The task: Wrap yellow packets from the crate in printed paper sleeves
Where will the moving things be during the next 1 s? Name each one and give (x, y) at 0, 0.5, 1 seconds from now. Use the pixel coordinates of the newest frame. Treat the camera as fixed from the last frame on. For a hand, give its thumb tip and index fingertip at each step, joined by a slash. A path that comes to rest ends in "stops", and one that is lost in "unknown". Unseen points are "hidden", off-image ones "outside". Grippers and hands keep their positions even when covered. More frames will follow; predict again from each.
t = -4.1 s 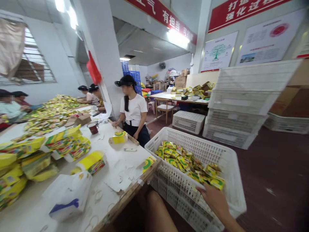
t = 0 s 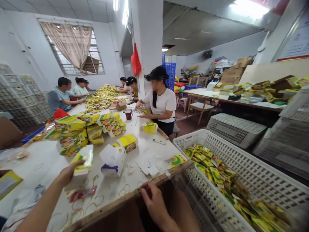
stack of flat yellow printed sleeves: (92, 152) (112, 136) (122, 136)
single yellow printed paper sleeve: hidden (128, 158) (139, 151)
right hand: (143, 189)/(141, 189) (153, 157)/(154, 158) (139, 159)/(139, 155)

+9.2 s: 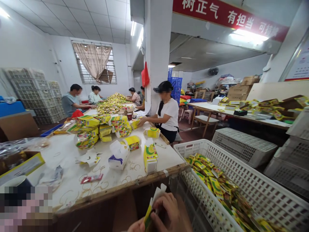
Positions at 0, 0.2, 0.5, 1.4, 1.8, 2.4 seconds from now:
single yellow printed paper sleeve: (151, 211) (147, 219) (134, 218) (132, 231) outside outside
right hand: (152, 215)/(155, 214) (149, 220)/(154, 222) (140, 221)/(135, 213) (136, 216)/(138, 199) (135, 221)/(135, 218) (132, 213)/(131, 210)

